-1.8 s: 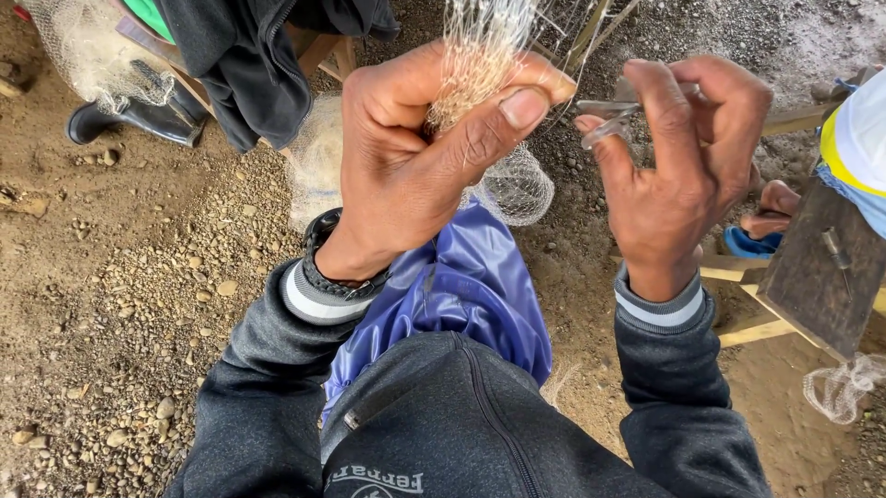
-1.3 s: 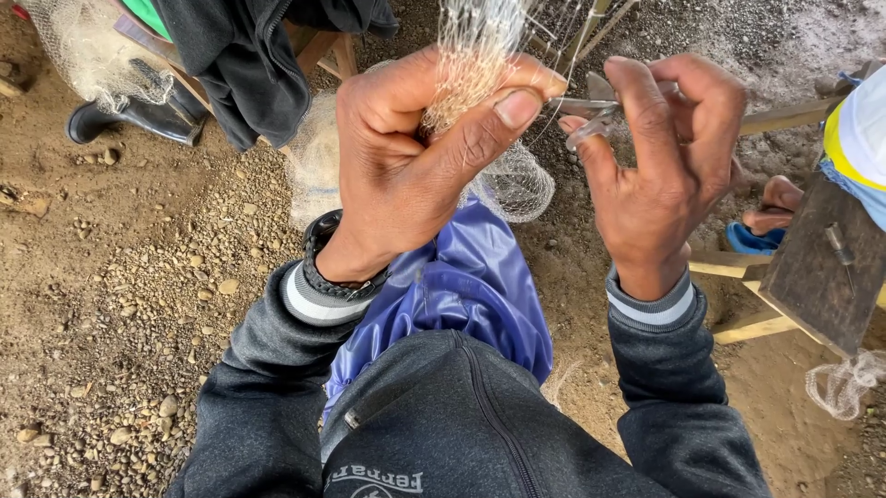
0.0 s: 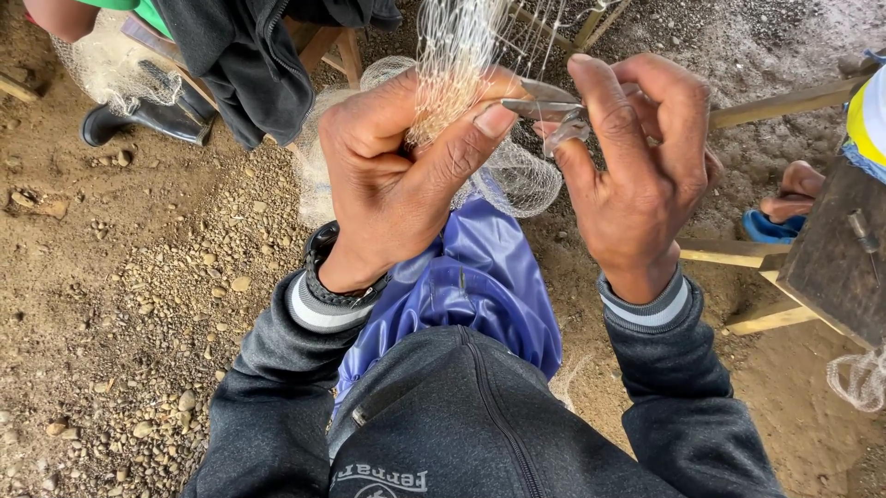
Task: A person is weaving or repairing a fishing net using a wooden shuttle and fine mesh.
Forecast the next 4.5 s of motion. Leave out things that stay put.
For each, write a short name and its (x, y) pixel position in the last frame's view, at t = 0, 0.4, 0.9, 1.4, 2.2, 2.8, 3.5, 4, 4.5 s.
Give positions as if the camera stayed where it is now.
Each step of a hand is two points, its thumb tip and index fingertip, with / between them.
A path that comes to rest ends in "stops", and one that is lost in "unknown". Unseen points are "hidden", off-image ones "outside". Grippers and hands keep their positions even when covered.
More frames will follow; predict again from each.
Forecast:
white fine-mesh fishing net: (447, 94) (442, 92) (424, 83) (444, 97) (443, 107) (422, 94) (327, 130) (326, 136) (299, 140)
small metal scissors: (561, 113) (567, 111) (558, 128) (539, 134) (535, 143) (605, 169) (485, 313) (479, 323) (479, 323)
left hand: (506, 114)/(510, 86) (500, 107)/(505, 78) (479, 93)/(500, 84) (499, 118)/(510, 87) (497, 123)/(500, 99) (477, 101)/(486, 81) outside/(239, 36) outside/(265, 90) outside/(248, 28)
right hand: (556, 95)/(581, 61) (551, 100)/(572, 77) (523, 143)/(574, 80) (504, 152)/(554, 95) (517, 146)/(547, 103) (525, 178)/(559, 135) (501, 324)/(500, 313) (426, 286)/(424, 238) (516, 275)/(497, 286)

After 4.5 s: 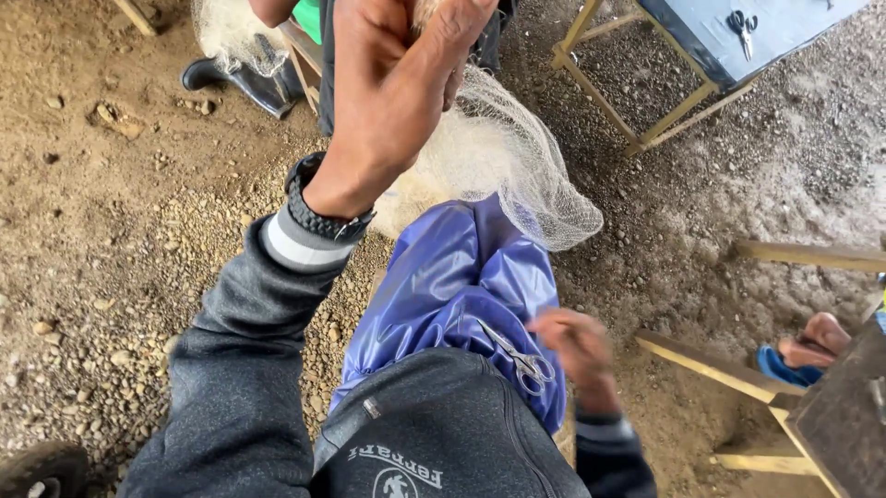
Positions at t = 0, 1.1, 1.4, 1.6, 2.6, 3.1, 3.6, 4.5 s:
white fine-mesh fishing net: (478, 138) (524, 167) (529, 168) (528, 169) (547, 125) (574, 148) (540, 137) (543, 121)
wooden netting shuttle: hidden hidden hidden (809, 251) (667, 129) (673, 131) outside (685, 342)
left hand: outside/(478, 42) (556, 77)/(572, 77) (552, 79)/(560, 74) (548, 74)/(559, 76) (600, 149)/(608, 137) (618, 181)/(622, 152) (585, 159)/(594, 141) (590, 145)/(604, 126)

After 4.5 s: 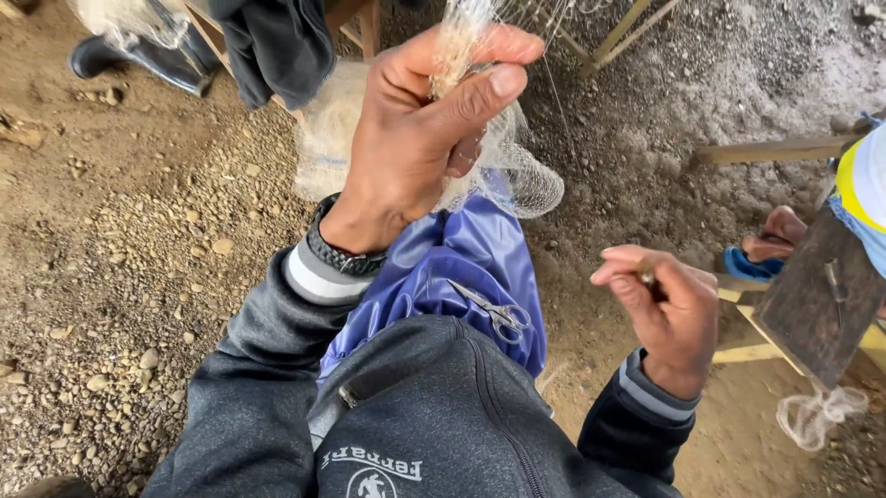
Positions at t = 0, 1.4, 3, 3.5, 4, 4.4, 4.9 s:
white fine-mesh fishing net: (457, 55) (498, 26) (466, 63) (473, 81) (464, 97) (472, 113) (454, 117)
wooden netting shuttle: (648, 279) (777, 184) hidden (566, 249) (563, 253) (552, 263) (522, 345)
left hand: (515, 76)/(528, 50) (544, 44)/(542, 54) (496, 73)/(529, 58) outside outside/(429, 4) outside outside
right hand: (615, 278)/(607, 267) (773, 188)/(681, 148) (508, 288)/(508, 275) (535, 217)/(534, 200) (533, 223)/(534, 204) (523, 237)/(521, 217) (482, 318)/(473, 279)

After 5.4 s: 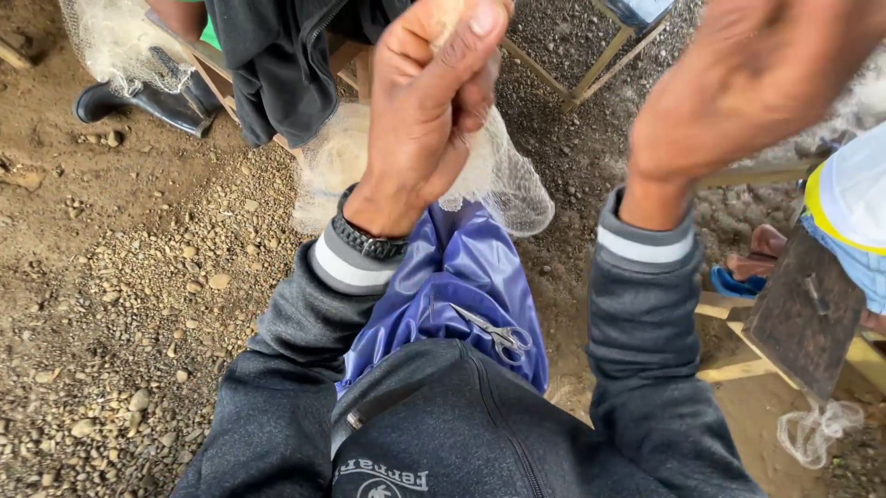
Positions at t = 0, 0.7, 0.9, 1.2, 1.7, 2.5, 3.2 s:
white fine-mesh fishing net: (491, 159) (471, 35) (478, 39) (496, 43) (500, 166) (469, 83) (466, 166)
wooden netting shuttle: (537, 253) (551, 48) (558, 48) (567, 22) (829, 227) (612, 336) (629, 208)
left hand: (496, 21)/(485, 54) (509, 43)/(518, 56) (518, 50)/(527, 61) (539, 49)/(529, 75) (493, 31)/(514, 51) (519, 101)/(522, 91) (443, 25)/(439, 76)
right hand: (758, 2)/outside (570, 66)/(568, 37) (568, 76)/(575, 30) (563, 30)/outside outside/(880, 273) (580, 278)/(556, 267) (649, 217)/(602, 145)

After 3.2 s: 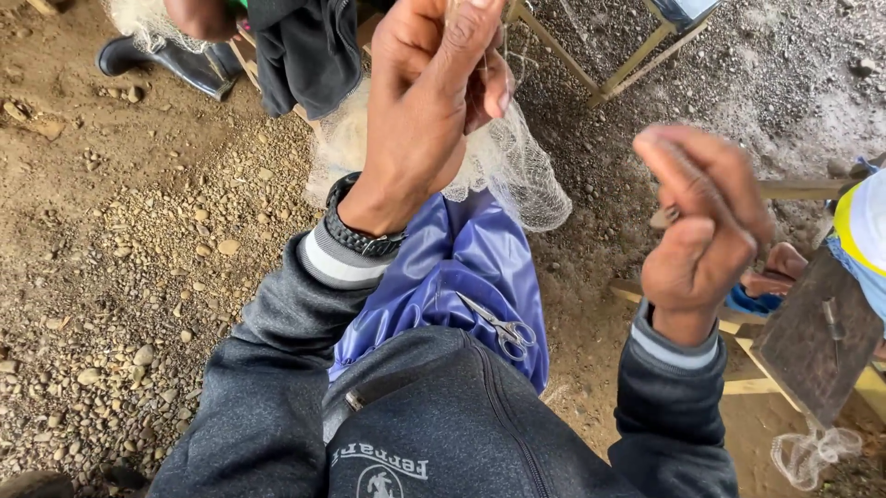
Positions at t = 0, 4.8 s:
left hand: outside/(479, 53) (516, 51)/(516, 43)

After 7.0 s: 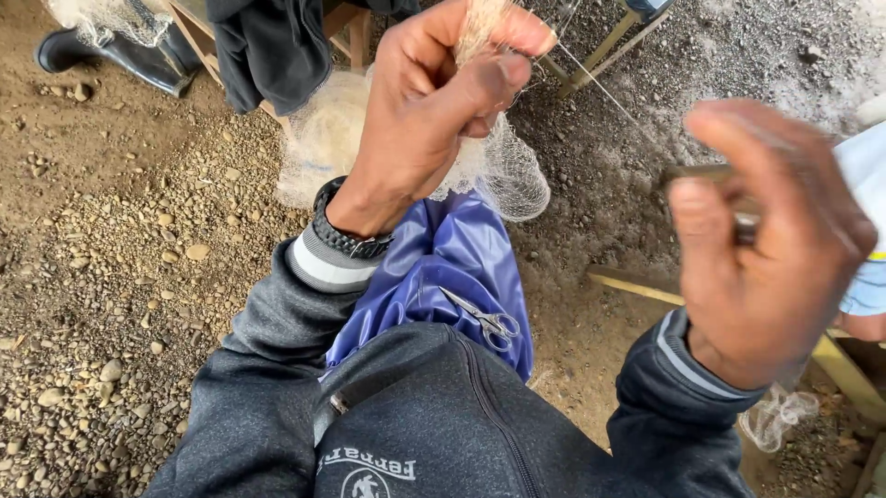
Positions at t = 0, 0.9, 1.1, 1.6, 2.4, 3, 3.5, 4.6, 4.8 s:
white fine-mesh fishing net: (480, 30) (484, 118) (487, 124) (487, 122) outside (496, 19) (507, 37) (524, 118) (530, 131)
wooden netting shuttle: (745, 221) (635, 196) (668, 158) (730, 190) outside (700, 173) (825, 301) (595, 97) (545, 53)
left hand: (521, 61)/(541, 45) (472, 24)/(427, 66) (456, 21)/(405, 50) (441, 3)/(400, 46) outside/(480, 14) (528, 36)/(527, 49) (543, 54)/(538, 75) outside/(534, 34) outside/(540, 56)
right hand: (691, 180)/(701, 124) (710, 125)/(650, 113) (708, 113)/(646, 98) (844, 187)/(842, 158) (556, 18)/(548, 27) outside outside/(878, 357) (589, 119)/(551, 112) (566, 65)/(555, 72)

